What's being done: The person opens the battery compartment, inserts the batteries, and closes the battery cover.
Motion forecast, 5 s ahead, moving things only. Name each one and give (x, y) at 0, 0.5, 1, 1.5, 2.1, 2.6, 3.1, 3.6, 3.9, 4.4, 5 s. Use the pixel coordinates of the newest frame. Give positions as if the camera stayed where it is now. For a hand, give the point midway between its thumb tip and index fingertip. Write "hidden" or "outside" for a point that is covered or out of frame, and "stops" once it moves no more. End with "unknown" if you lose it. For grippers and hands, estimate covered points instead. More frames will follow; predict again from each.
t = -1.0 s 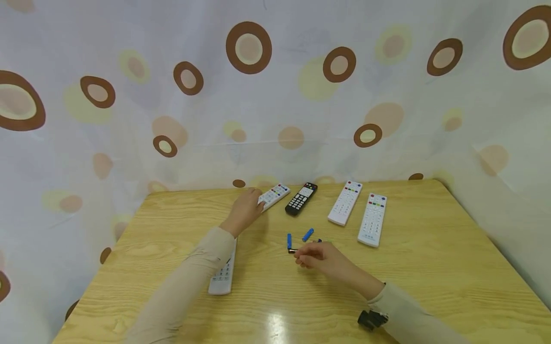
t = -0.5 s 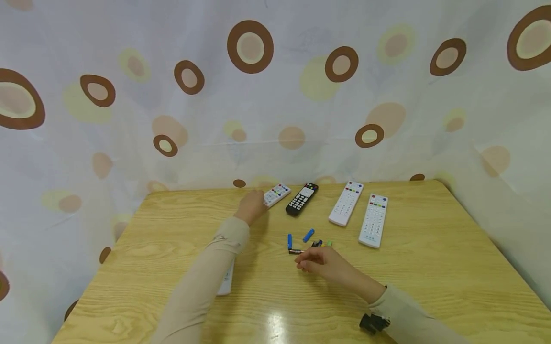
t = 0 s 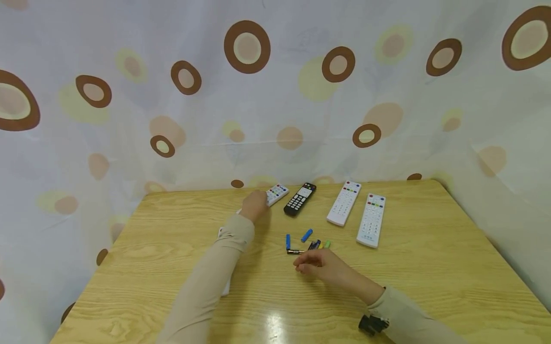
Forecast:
white remote control: (269, 198) (269, 197) (268, 191) (269, 188) (280, 201) (283, 215) (283, 217) (288, 220) (285, 222) (284, 221) (279, 221)
white battery cover: hidden hidden hidden (269, 204) (285, 219) (287, 234) (288, 238) stops
left hand: (271, 203) (272, 201) (274, 196) (272, 186) (282, 200) (283, 213) (285, 216) (288, 219) (286, 219) (285, 219) (280, 219)
right hand: (303, 260) (303, 263) (304, 262) (307, 258) (314, 246) (305, 227) (296, 239) (298, 242) (298, 235) (296, 227) (301, 228)

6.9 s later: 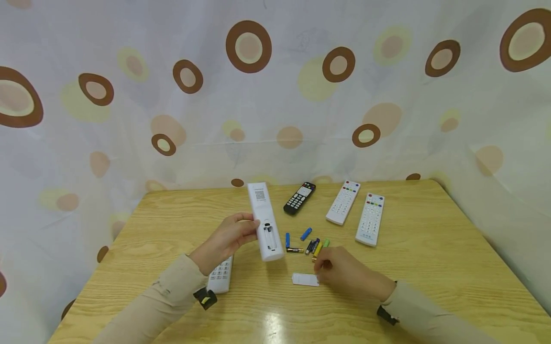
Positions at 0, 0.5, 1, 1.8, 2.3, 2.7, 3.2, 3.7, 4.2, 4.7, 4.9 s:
white remote control: (265, 221) (266, 221) (266, 222) (266, 222) (269, 222) (272, 223) (274, 224) (275, 224) stops
black and gold battery: hidden (320, 261) (318, 261) (314, 244) (299, 229) (283, 230) (276, 239) (276, 244) stops
left hand: (266, 219) (267, 219) (267, 219) (267, 219) (270, 220) (272, 220) (274, 221) (275, 221) (275, 221) (277, 224) (277, 226)
right hand: (321, 268) (327, 258) (326, 258) (320, 238) (306, 224) (290, 224) (284, 229) (280, 234) (282, 248) (284, 250) (288, 247)

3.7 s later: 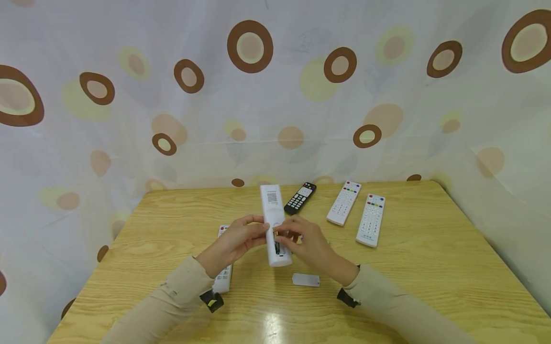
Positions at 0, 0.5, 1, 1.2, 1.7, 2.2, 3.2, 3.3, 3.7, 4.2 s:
black and gold battery: (296, 251) (296, 251) (296, 251) (296, 251) (296, 251) (292, 249) (302, 231) (301, 230) (290, 238) (285, 240)
right hand: (281, 234) (283, 248) (284, 250) (288, 248) (302, 242) (298, 246) (304, 227) (304, 228) (297, 233) (291, 239)

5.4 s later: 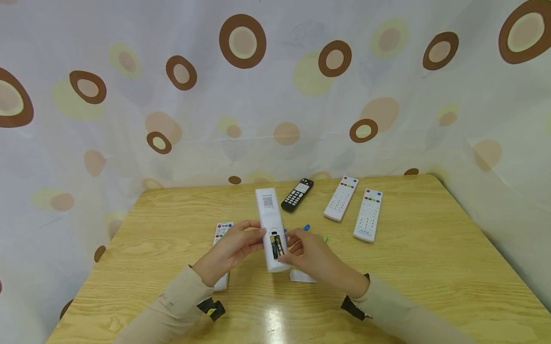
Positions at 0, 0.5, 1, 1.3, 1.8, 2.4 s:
right hand: (288, 245) (289, 245) (296, 245) (308, 265) (313, 273) (317, 265)

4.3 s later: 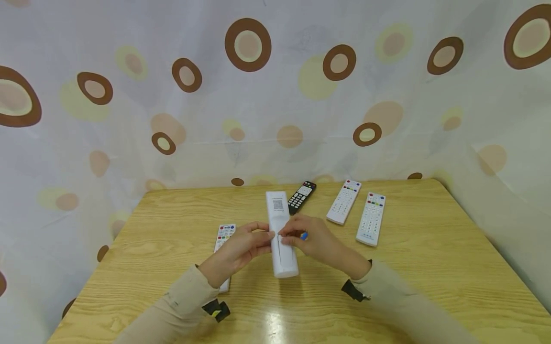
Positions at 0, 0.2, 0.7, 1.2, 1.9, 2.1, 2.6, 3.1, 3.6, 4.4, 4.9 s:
white remote control: (282, 233) (281, 232) (280, 232) (278, 226) (279, 223) (278, 226) (267, 232) (256, 249) (253, 255) stops
left hand: (280, 230) (280, 229) (280, 229) (280, 223) (275, 222) (274, 224) (265, 229) (256, 244) (255, 252) stops
right hand: (287, 236) (289, 233) (292, 234) (284, 229) (290, 221) (290, 221) (282, 230) (269, 247) (266, 255) stops

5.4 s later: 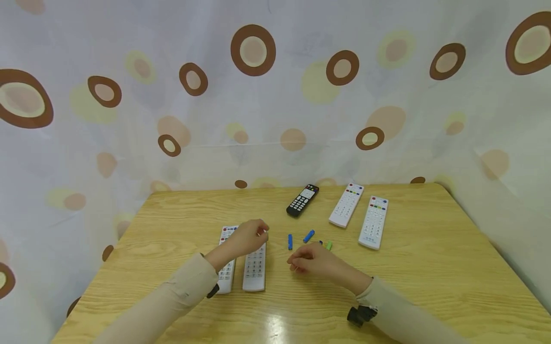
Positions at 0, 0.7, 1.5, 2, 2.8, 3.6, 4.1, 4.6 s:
black remote control: (302, 200) (302, 200) (307, 197) (306, 199) (294, 204) (290, 190) (290, 207) (293, 221)
left hand: (275, 230) (300, 196) (307, 205) (306, 203) (298, 201) (291, 190) (292, 203) (294, 214)
right hand: (296, 257) (316, 264) (319, 266) (318, 269) (319, 267) (318, 267) (320, 259) (303, 231)

